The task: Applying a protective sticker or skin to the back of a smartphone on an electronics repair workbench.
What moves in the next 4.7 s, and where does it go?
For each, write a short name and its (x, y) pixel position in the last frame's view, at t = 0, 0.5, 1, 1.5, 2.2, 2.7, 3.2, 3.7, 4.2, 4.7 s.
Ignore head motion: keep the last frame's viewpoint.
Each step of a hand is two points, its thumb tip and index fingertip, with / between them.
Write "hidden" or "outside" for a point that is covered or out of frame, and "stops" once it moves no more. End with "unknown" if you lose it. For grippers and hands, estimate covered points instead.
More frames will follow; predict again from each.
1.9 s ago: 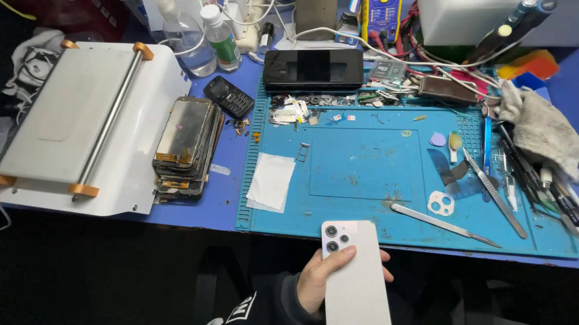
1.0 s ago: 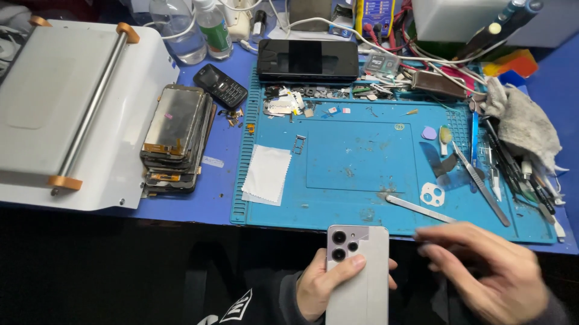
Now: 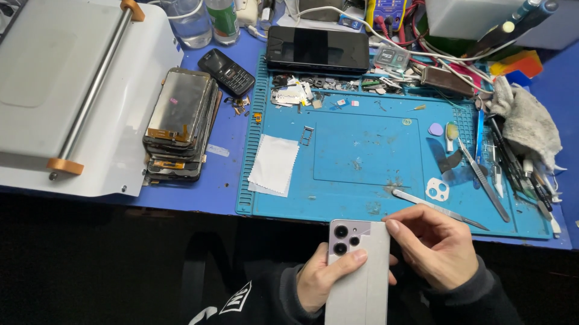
lavender smartphone with white back skin: (358, 281) (361, 286) (357, 285) (356, 275) (357, 278) (362, 287) (387, 239) (387, 220) (370, 195) (369, 204)
left hand: (361, 250)/(385, 248) (362, 255)/(390, 259) (355, 250)/(382, 247) (348, 242)/(380, 243) (355, 254)/(383, 260) (362, 279)/(387, 268) (366, 287)/(383, 278) (373, 292)/(384, 235) (363, 261)/(356, 200) (358, 277)/(360, 214)
right hand: (395, 228)/(391, 221) (400, 225)/(397, 231) (396, 236)/(390, 231) (395, 237)/(402, 242) (395, 229)/(404, 232) (386, 229)/(386, 234) (421, 185)/(419, 183) (411, 190)/(410, 165) (397, 226)/(386, 221) (399, 234)/(388, 229)

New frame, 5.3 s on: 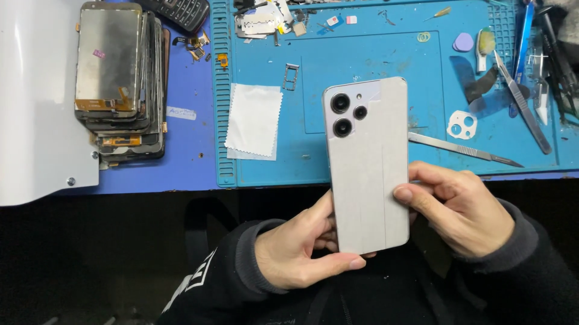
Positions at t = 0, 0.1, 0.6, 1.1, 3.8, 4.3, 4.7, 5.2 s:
lavender smartphone with white back skin: (368, 168) (365, 172) (351, 173) (353, 170) (336, 221) (336, 217) (336, 216) (344, 215)
metal scalpel: (462, 150) (462, 150) (462, 150) (477, 156) hidden (424, 170) (401, 172) (400, 161)
left hand: (354, 260)/(363, 179) (352, 265)/(363, 184) (366, 239)/(382, 212) (382, 230)/(389, 212) (340, 233)/(371, 232) (340, 232)/(370, 231) (345, 230)/(369, 234) (350, 220)/(373, 205)
right hand: (401, 193)/(387, 189) (396, 195)/(384, 194) (430, 171)/(428, 161) (473, 161)/(489, 150) unknown

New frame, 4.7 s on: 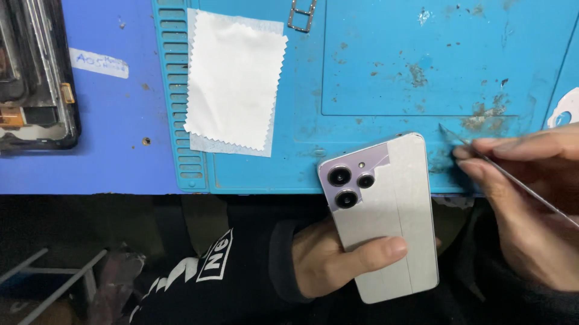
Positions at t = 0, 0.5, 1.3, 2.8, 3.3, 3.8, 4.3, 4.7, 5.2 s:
lavender smartphone with white back skin: (383, 220) (397, 222) (359, 226) (367, 226) (367, 226) (368, 227) stops
metal scalpel: (527, 188) (542, 175) (494, 173) (494, 170) (509, 169) (471, 165) (505, 172) (499, 170) (475, 164)
left hand: (402, 253)/(427, 249) (411, 240)/(441, 210) (356, 235)/(395, 214) (366, 233)/(407, 209) (365, 232)/(407, 206) (368, 233)/(407, 206) (365, 232)/(408, 208) stops
right hand: (483, 160)/(510, 159) (496, 158)/(508, 158) (495, 172)/(499, 179) (483, 156)/(469, 167) (511, 156)/(494, 157) (494, 158)/(480, 161) (511, 153)/(479, 164) (502, 158)/(492, 166) (486, 154)/(470, 166)

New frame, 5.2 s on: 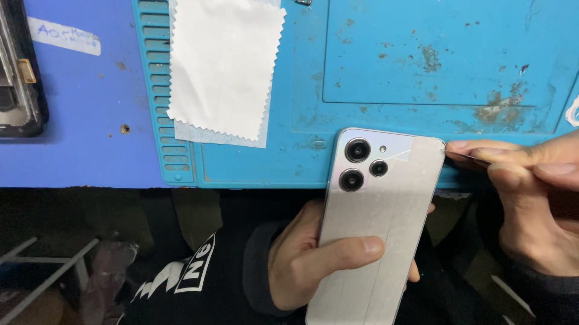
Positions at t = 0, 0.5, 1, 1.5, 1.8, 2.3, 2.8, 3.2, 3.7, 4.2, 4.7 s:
lavender smartphone with white back skin: (376, 231) (376, 231) (372, 231) (368, 233) (368, 237) stops
metal scalpel: (489, 162) (493, 163) (547, 144) (527, 136) (539, 140) (552, 147) (552, 149) (550, 146) (551, 154) (550, 157) (545, 142)
left hand: (374, 240)/(418, 209) (373, 240)/(417, 208) (367, 242)/(407, 220) (366, 245)/(399, 238) (367, 251)/(401, 240) (365, 249)/(401, 238) (363, 247)/(399, 233) (365, 248)/(400, 239) (367, 247)/(402, 238) (364, 247)/(401, 237) (367, 252)/(402, 235)
right hand: (503, 152)/(482, 164) (506, 159)/(492, 169) (547, 142)/(530, 132) (564, 134)/(542, 133) (556, 133)/(538, 136) (549, 141)/(525, 132) (548, 147)/(527, 132) (538, 148)/(520, 139) (520, 152)/(498, 165) (522, 152)/(498, 159) (539, 135)/(510, 132)

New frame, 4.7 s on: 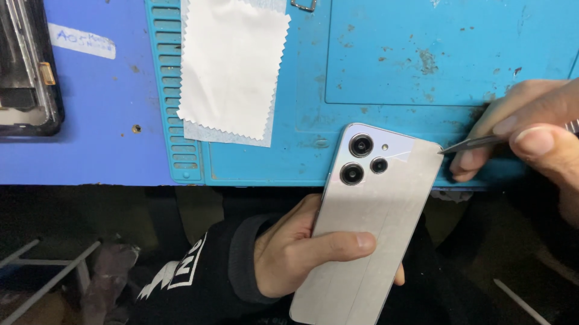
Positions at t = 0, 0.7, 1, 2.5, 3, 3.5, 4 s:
metal scalpel: (534, 132) (539, 132) (541, 130) (515, 147) (499, 155) (508, 154) (517, 140)
right hand: (527, 126)/(501, 124) (522, 123)/(501, 132) (515, 117)/(496, 153) (519, 135)/(489, 157) (522, 150)/(501, 152) (523, 149)/(502, 150) (530, 149)/(504, 141)

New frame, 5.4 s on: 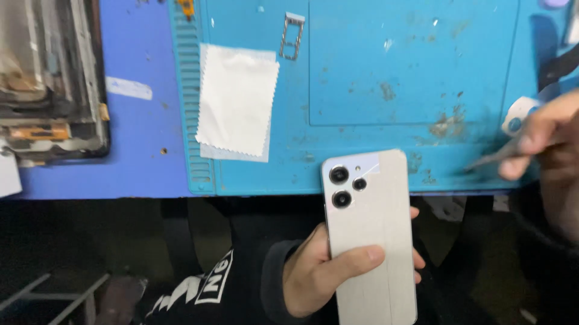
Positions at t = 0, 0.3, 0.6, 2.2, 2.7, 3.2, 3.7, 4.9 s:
lavender smartphone with white back skin: (371, 242) (353, 184) (348, 187) (370, 223) (371, 231) (371, 235) stops
metal scalpel: hidden (578, 109) (565, 113) (530, 140) (471, 153) (462, 153) (458, 160) (457, 169)
left hand: (375, 251)/(407, 215) (351, 196)/(375, 148) (290, 154)/(376, 138) (308, 182)/(401, 222) unknown

